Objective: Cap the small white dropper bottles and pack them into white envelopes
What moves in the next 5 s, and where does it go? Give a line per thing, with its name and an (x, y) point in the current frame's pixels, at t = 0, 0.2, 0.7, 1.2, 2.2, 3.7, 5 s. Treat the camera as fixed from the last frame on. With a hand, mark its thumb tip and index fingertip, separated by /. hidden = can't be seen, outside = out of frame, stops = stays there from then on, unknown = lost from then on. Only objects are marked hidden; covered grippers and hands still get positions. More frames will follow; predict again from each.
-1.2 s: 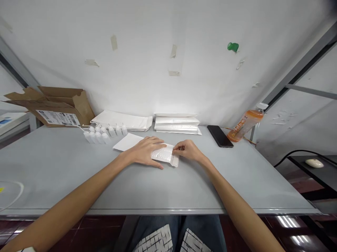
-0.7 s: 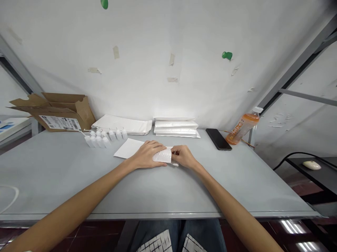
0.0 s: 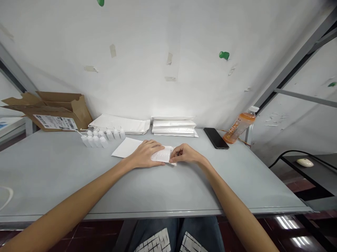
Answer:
white padded envelope: (144, 151) (144, 151) (143, 151) (144, 151) (144, 151) (147, 151) (147, 142)
left hand: (165, 164)/(165, 150) (165, 165)/(165, 150) (164, 164)/(165, 150) (165, 164)/(165, 150) (165, 164)/(166, 150) (165, 159)/(168, 154) (159, 142)/(163, 136)
right hand: (169, 161)/(172, 162) (170, 160)/(171, 162) (170, 158)/(173, 160) (170, 157)/(174, 159) (171, 151)/(177, 154) (174, 147)/(181, 152) (176, 141)/(175, 144)

